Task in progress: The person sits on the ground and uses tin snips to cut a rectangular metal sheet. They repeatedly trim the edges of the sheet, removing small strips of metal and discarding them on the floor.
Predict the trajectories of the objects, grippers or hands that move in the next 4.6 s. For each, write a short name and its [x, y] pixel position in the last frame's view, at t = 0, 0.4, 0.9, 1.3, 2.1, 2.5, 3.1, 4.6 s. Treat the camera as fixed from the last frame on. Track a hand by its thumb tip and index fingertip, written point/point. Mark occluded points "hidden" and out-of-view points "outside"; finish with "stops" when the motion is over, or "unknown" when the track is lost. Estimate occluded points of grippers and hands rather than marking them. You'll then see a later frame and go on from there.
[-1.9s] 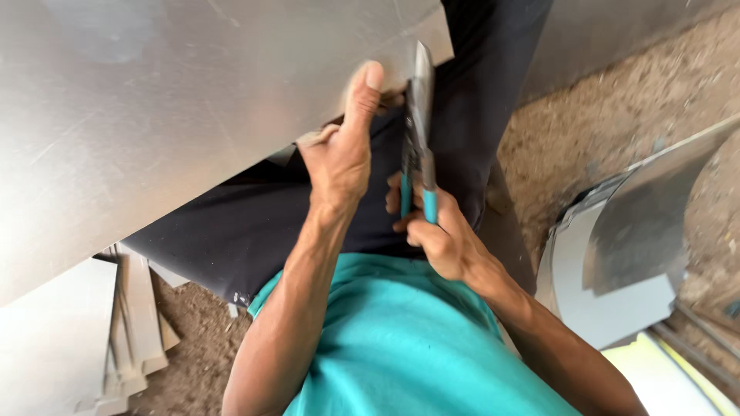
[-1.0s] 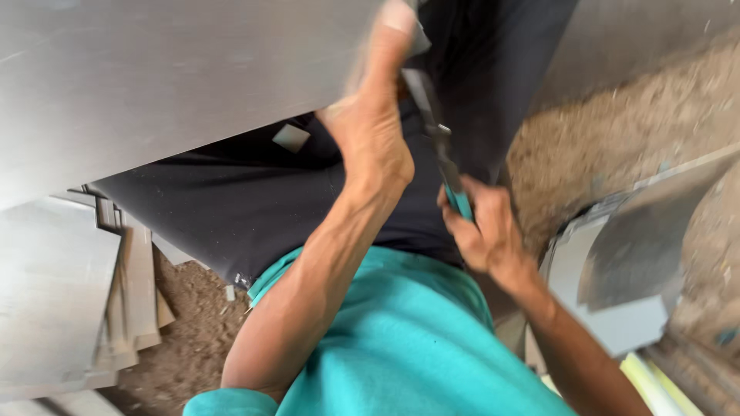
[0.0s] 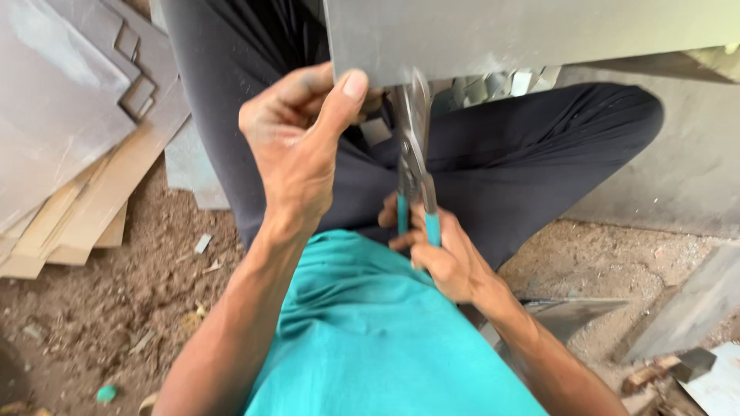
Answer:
tin snips with teal handles: [415, 164] [400, 146] [404, 154] [489, 209] [483, 188] [479, 190] [424, 182] [497, 198]
plain silver metal sheet: [520, 32] [484, 23] [508, 49] [505, 73] [704, 86] [437, 68] [548, 102] [510, 78]
left hand: [352, 88]/[356, 69] [355, 89]/[355, 78] outside [522, 131]/[509, 121] [543, 105]/[525, 86] [389, 113]/[378, 87] [375, 107]/[377, 100] [517, 142]/[505, 124]
right hand: [418, 255]/[388, 206] [403, 238]/[381, 197] [419, 231]/[411, 225] [463, 280]/[451, 229] [493, 243]/[494, 234] [470, 250]/[465, 243] [423, 270]/[396, 221] [464, 267]/[455, 218]

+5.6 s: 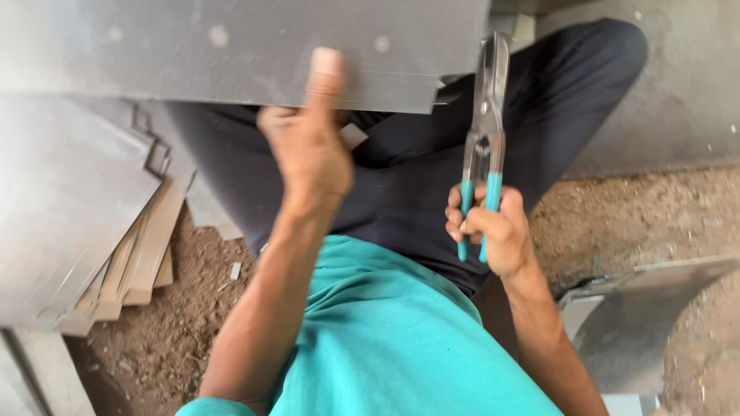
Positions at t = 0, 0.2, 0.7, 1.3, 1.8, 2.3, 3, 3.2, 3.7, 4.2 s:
tin snips with teal handles: [484, 144] [392, 131] [254, 194] [361, 168] [407, 161] [389, 133] [405, 139] [482, 163] [472, 151] [470, 151]
plain silver metal sheet: [231, 46] [190, 82] [119, 184] stops
metal sheet with pale blue band: hidden hidden hidden outside outside outside [392, 13] [317, 44] [303, 68] [285, 58]
left hand: [331, 72]/[333, 72] [20, 106]/[53, 108] outside outside [295, 81]/[295, 67] [299, 88]/[301, 83] outside/[280, 54] [386, 72]/[390, 106] [451, 87]/[450, 79] [432, 65]/[423, 66]
right hand: [469, 223]/[456, 215] [405, 228]/[382, 219] [302, 248]/[297, 252] [378, 232]/[366, 231] [426, 224]/[414, 213] [413, 210]/[385, 173] [444, 203]/[428, 194] [472, 231]/[449, 193] [449, 231]/[438, 186] [472, 203]/[476, 197]

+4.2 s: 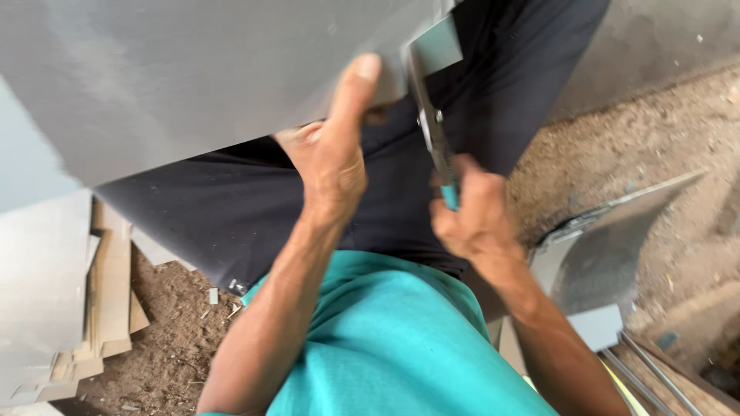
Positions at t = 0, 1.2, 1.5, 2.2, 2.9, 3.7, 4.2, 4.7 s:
tin snips with teal handles: [432, 133] [316, 163] [323, 155] [469, 171] [445, 163] [433, 174] [363, 172] [331, 156]
metal sheet with pale blue band: [185, 75] [328, 33] [325, 30] [252, 64] [244, 81] [201, 93] [331, 0] outside
left hand: [369, 66]/[360, 60] [194, 143]/[200, 122] [210, 151]/[214, 132] [399, 93]/[397, 96] [436, 109]/[434, 102] outside [197, 121]/[210, 102] [205, 133]/[214, 113]
right hand: [443, 191]/[446, 182] [356, 256]/[318, 213] [359, 239]/[341, 225] [451, 252]/[425, 209] [427, 237]/[415, 226] [440, 234]/[430, 230] [396, 256]/[365, 225] [368, 244]/[334, 205]

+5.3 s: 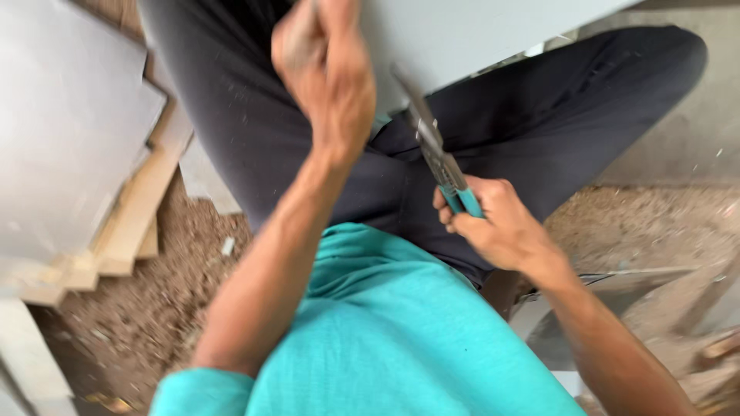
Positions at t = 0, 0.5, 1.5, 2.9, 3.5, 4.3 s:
tin snips with teal handles: [435, 148] [513, 171] [539, 183] [423, 142] [528, 196] [523, 187]
metal sheet with pale blue band: [474, 35] [356, 52] [352, 48] [479, 50] [426, 19] [445, 54]
left hand: outside/[347, 48] [530, 99]/[524, 83] [575, 84]/[550, 68] [361, 94]/[365, 89] [492, 75]/[484, 119] [561, 134]/[554, 129]
right hand: [466, 225]/[445, 209] [484, 250]/[472, 200] [511, 236]/[506, 231] [434, 228]/[417, 213] [501, 263]/[482, 219] [493, 248]/[480, 236]

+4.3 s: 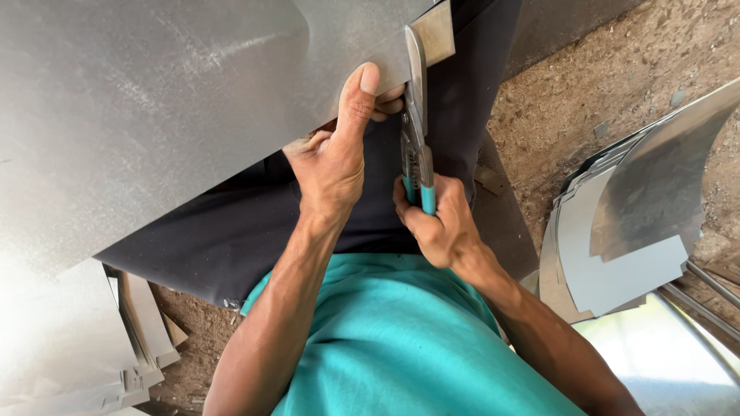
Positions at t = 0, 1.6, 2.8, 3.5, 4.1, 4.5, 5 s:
tin snips with teal handles: [416, 129] [247, 200] [242, 163] [270, 145] [353, 110] [349, 108] [400, 117]
metal sheet with pale blue band: [173, 98] [18, 358] stops
metal sheet with pale blue band: hidden hidden outside [150, 7] [108, 150] [98, 149] [61, 149]
left hand: [371, 81]/[376, 70] outside [85, 184]/[92, 172] outside/[37, 151] [251, 71]/[262, 46] [252, 74]/[255, 51] [233, 131]/[219, 114]
right hand: [414, 213]/[402, 204] [304, 249]/[292, 248] [305, 247]/[268, 206] [341, 205]/[325, 194] [377, 218]/[345, 168] [367, 204]/[359, 194] [409, 190]/[405, 180]

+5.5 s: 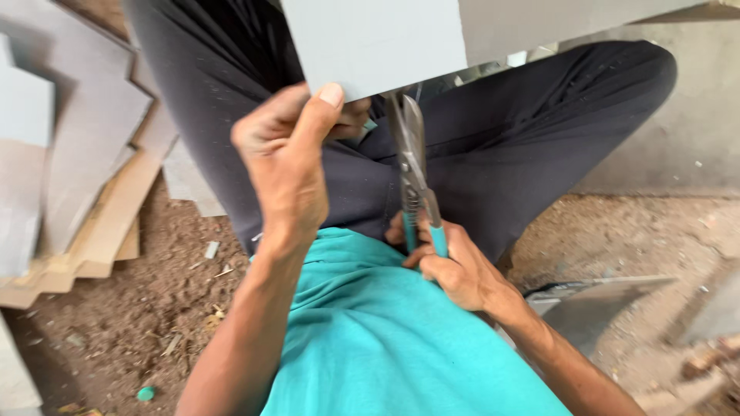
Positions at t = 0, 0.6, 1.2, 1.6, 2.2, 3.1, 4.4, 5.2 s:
tin snips with teal handles: [414, 176] [394, 157] [476, 191] [494, 190] [493, 186] [435, 171] [508, 193] [490, 167]
metal sheet with pale blue band: [462, 35] [460, 41] [396, 24] [378, 55] [377, 34] [510, 25] [338, 47] [303, 50]
left hand: [318, 110]/[327, 103] [333, 108]/[331, 101] [419, 61]/[427, 94] [512, 129]/[503, 124] [556, 84]/[516, 64] [358, 67]/[365, 62] [465, 96]/[457, 97] [487, 95]/[486, 83]
right hand: [427, 259]/[400, 229] [409, 249]/[381, 216] [472, 262]/[444, 220] [464, 260]/[451, 210] [495, 247]/[495, 238] [441, 252]/[418, 222] [476, 266]/[463, 222] [464, 234]/[457, 226]

